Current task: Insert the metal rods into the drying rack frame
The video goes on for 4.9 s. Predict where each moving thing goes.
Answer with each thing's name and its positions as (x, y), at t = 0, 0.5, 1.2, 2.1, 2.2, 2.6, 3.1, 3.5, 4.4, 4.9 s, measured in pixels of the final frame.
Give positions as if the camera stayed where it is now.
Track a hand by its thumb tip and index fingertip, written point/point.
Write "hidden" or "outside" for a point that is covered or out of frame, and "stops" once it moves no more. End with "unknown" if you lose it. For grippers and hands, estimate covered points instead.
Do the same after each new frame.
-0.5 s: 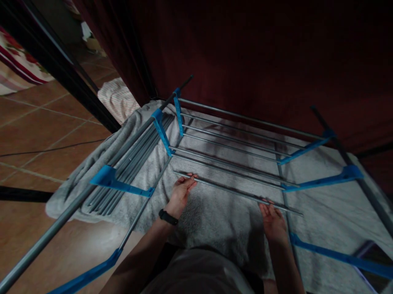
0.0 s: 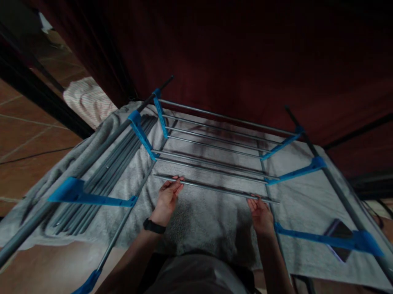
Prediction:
gray metal rod: (215, 188) (207, 186) stops
right hand: (258, 199)/(259, 202) (257, 196)/(258, 199) (261, 195)/(261, 200) (261, 195)/(261, 201) (261, 195)/(261, 201) (261, 196)/(261, 201) (261, 196)/(261, 201) (266, 195)/(263, 198) (270, 196)/(267, 197) (265, 195)/(264, 199)

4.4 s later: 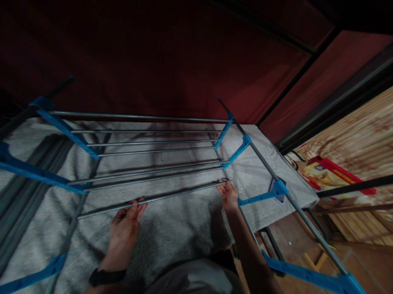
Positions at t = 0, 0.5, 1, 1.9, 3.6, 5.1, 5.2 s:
gray metal rod: (167, 195) (167, 195) (172, 196) (185, 195) (168, 183) (165, 179) (165, 177)
left hand: (137, 203)/(132, 211) (139, 201)/(132, 211) (146, 202)/(140, 205) (139, 199)/(136, 206) unknown
right hand: (227, 180)/(226, 182) (223, 181)/(224, 184) (210, 187)/(212, 189) (198, 195)/(200, 193) (217, 161)/(217, 162) (219, 160)/(221, 162) (219, 160)/(221, 162)

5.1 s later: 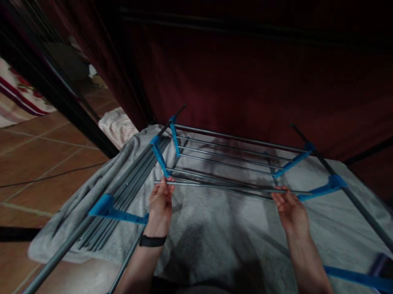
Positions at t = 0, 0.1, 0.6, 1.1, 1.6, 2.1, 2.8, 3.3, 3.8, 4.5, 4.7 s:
gray metal rod: (226, 188) (227, 186) (225, 180) (225, 177) (223, 174) (223, 175) (228, 171) (230, 171) (230, 173) stops
left hand: (168, 178)/(165, 182) (167, 176)/(161, 177) (163, 163)/(163, 165) (166, 158)/(165, 161) (171, 157)/(169, 164) (166, 159)/(165, 164) (162, 158)/(163, 163) (164, 156)/(161, 151) (164, 161)/(163, 156) stops

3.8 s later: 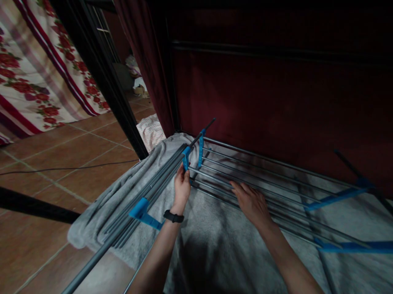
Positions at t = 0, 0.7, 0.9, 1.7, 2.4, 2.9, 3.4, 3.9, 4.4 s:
gray metal rod: (254, 194) (254, 195) (254, 197) (246, 193) stops
right hand: (235, 192)/(230, 185) (234, 192)/(229, 186) (233, 190)/(227, 186) (244, 196)/(247, 198) (244, 194)/(247, 196) (244, 194)/(246, 196) (253, 198)/(249, 192) (361, 251)/(381, 246) (359, 246)/(366, 235)

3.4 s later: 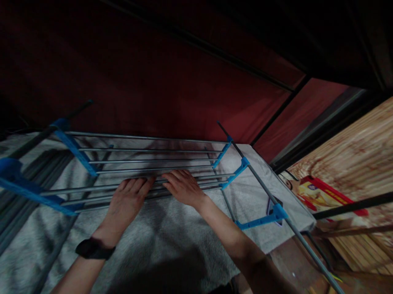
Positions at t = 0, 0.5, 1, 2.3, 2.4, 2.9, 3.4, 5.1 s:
gray metal rod: (158, 182) (157, 182) (156, 184) (154, 185) (154, 185) (156, 185) (166, 185) (166, 185)
left hand: (141, 191)/(155, 181) (142, 189)/(156, 180) (142, 189)/(157, 180) (155, 188)/(158, 183) (154, 188)/(158, 182) (152, 188)/(158, 182) (134, 219)/(145, 199) unknown
right hand: (164, 185)/(161, 181) (234, 182)/(240, 173) (233, 179)/(235, 171) (231, 181)/(234, 173) (231, 181)/(234, 173) (231, 181)/(235, 173) (221, 198)/(227, 188) (198, 226)/(194, 215)

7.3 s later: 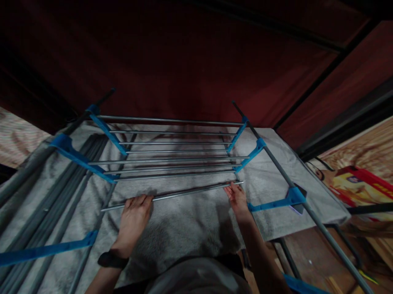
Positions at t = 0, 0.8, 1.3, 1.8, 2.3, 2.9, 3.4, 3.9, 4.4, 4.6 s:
gray metal rod: (179, 194) (182, 193) (185, 195) (183, 194) (182, 195) (176, 193) (168, 193) (169, 196) stops
left hand: (148, 204)/(154, 200) (147, 201)/(147, 194) (116, 200)/(117, 205) (102, 205)/(103, 207) (109, 199)/(112, 205) (140, 194)/(138, 200) (144, 192)/(140, 199) (160, 195)/(158, 197) (169, 195)/(168, 197) (171, 196)/(169, 197)
right hand: (230, 182)/(235, 187) (229, 188)/(233, 190) (233, 190)/(234, 189) (233, 187)/(232, 186) (232, 186)/(233, 187) (232, 185)/(231, 186) (232, 186)/(235, 187) (232, 192)/(234, 192) unknown

